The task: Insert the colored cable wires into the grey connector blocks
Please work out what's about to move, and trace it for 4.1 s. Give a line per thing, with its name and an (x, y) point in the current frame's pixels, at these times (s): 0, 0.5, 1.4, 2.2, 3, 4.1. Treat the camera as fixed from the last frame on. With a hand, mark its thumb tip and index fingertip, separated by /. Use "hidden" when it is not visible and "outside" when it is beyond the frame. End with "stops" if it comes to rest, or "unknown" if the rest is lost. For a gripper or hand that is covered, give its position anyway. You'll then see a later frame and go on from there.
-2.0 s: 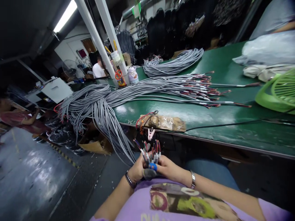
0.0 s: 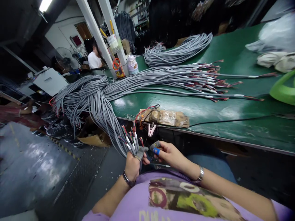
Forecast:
bunch of grey cables with colored wire ends: (135, 147) (140, 150) (130, 147) (134, 148) (131, 145) (140, 138)
left hand: (144, 147)/(147, 153) (150, 152)/(151, 159) (141, 146)/(143, 154) (144, 148)/(145, 152) (142, 146)/(141, 151) (148, 142)/(146, 143)
right hand: (151, 150)/(153, 151) (147, 148)/(150, 149) (147, 146)/(148, 150) (146, 146)/(149, 148) (157, 140)/(157, 145) (156, 122)/(149, 129)

